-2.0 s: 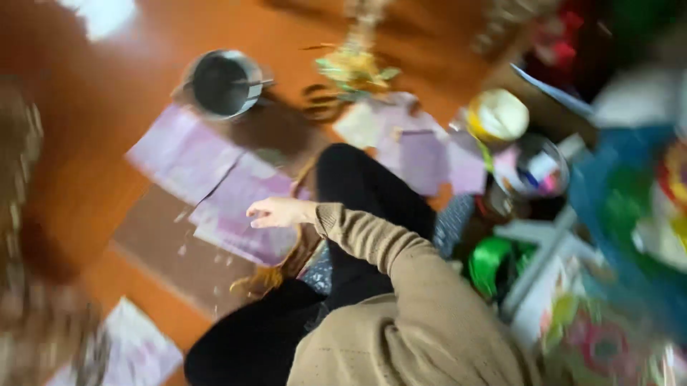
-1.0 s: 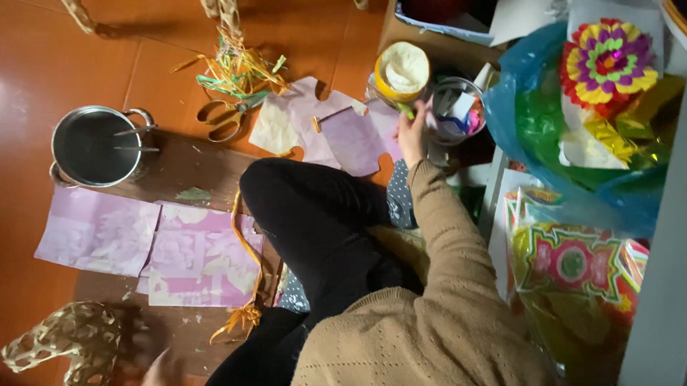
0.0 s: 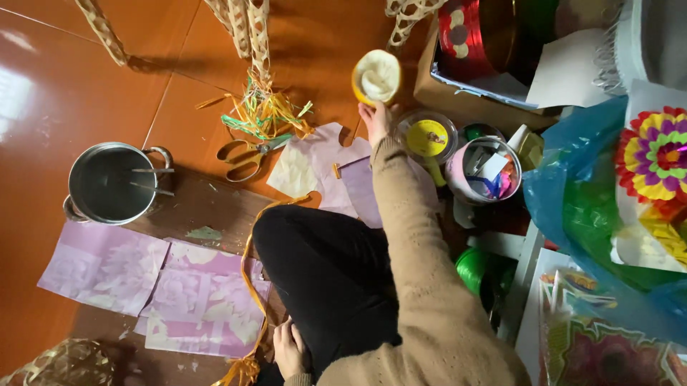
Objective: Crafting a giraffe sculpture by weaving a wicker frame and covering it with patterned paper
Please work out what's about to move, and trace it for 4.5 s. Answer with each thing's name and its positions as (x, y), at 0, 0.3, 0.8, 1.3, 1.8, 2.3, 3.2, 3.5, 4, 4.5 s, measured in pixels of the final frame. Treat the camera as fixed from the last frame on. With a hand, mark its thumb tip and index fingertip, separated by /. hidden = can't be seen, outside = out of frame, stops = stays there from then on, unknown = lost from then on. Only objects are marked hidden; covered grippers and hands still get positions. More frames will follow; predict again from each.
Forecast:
clear plastic lid with yellow label: (427, 137) (417, 133) (420, 139) (417, 144) (379, 98) (386, 67) stops
left hand: (293, 325)/(292, 315) (292, 324)/(291, 315) (292, 324)/(292, 315) (292, 324)/(293, 317) (292, 325)/(293, 318) (291, 324)/(293, 317) (291, 325)/(292, 318) (292, 326)/(293, 318) (241, 347)/(238, 342) (224, 366)/(231, 369)
right hand: (376, 103)/(387, 97) (424, 130)/(426, 118) (423, 136)/(442, 122) (421, 143)/(442, 131) (406, 106)/(404, 91) (418, 129)/(414, 127) (404, 147)/(407, 142) (411, 135)/(409, 132) (221, 294)/(214, 292) (239, 371)/(242, 371)

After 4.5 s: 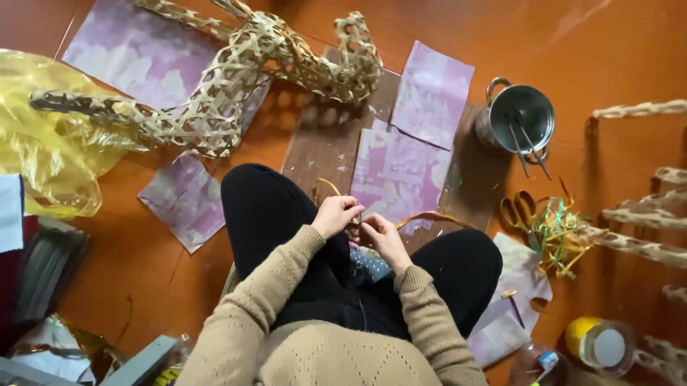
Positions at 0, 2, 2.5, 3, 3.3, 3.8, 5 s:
woven wicker giraffe frame: (228, 88) hidden outside (455, 88) (430, 74) (408, 91) (406, 108)
thin dark wire tie: (357, 222) hidden hidden hidden (457, 157) hidden (422, 151)
right hand: (360, 224)/(356, 224) (504, 343)/(505, 346) (505, 223)/(494, 218) (525, 177)/(519, 175) (468, 175)/(468, 170) (433, 164)/(435, 164) (430, 184)/(428, 168)

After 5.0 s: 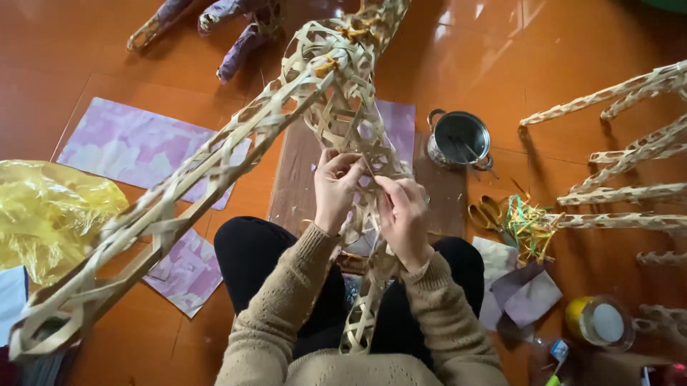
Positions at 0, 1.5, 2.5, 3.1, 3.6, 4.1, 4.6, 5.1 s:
woven wicker giraffe frame: (352, 139) (323, 162) (314, 162) (317, 161) (317, 164) stops
thin dark wire tie: (369, 167) hidden hidden hidden hidden (327, 182) (320, 182) (320, 182)
left hand: (365, 159)/(361, 156) (319, 173)/(304, 158) (312, 179)/(305, 161) (304, 154)/(300, 150) (306, 151)/(305, 147) (310, 144)/(307, 153) (297, 150)/(300, 154) (302, 150)/(301, 152)
right hand: (381, 191)/(374, 177) (350, 199)/(344, 192) (337, 189)/(329, 183) (337, 196)/(331, 193) (336, 189)/(329, 189) (340, 201)/(335, 194) (332, 194)/(328, 187) (331, 191)/(327, 184)

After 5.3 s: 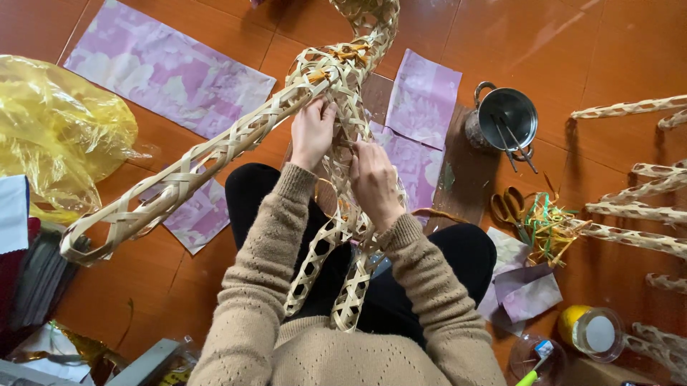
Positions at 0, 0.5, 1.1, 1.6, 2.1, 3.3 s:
woven wicker giraffe frame: (343, 127) (343, 129) (344, 128) (342, 125) (337, 122) (328, 142)
left hand: (336, 105)/(333, 105) (338, 113)/(333, 111) (342, 113)/(331, 110) (335, 106)/(329, 116) (326, 103)/(323, 114) (302, 96)/(297, 96)
right hand: (355, 159)/(353, 150) (357, 161)/(353, 148) (358, 164)/(349, 147) (354, 157)/(346, 148) (348, 151)/(341, 144) (366, 232)/(384, 202)

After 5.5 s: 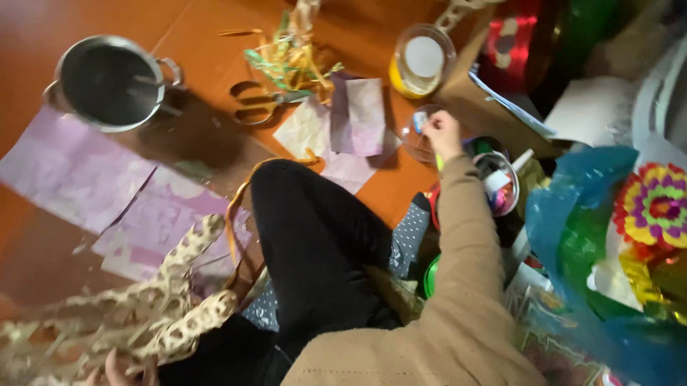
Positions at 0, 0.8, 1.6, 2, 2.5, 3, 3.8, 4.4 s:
woven wicker giraffe frame: hidden (80, 381) outside (55, 384) (65, 379) (69, 378) (69, 384) outside
right hand: (424, 126)/(427, 123) (155, 258)/(144, 260) (78, 384)/(71, 380) (92, 385)/outside (108, 379)/(98, 385) outside outside outside

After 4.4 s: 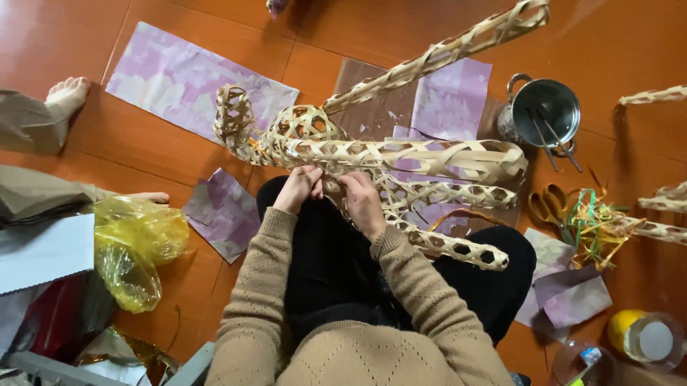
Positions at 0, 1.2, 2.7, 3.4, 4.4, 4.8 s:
woven wicker giraffe frame: (333, 163) (335, 162) (332, 160) (331, 158) (330, 146) (363, 113)
left hand: (322, 168)/(323, 183) (320, 174)/(320, 179) (320, 163)/(329, 182) (317, 159)/(325, 189) (318, 151)/(324, 164) (360, 144)/(367, 161)
right hand: (345, 183)/(337, 180) (344, 181)/(337, 184) (349, 187)/(342, 183) (338, 181)/(337, 179) (355, 220)/(354, 216) (383, 165)/(414, 121)

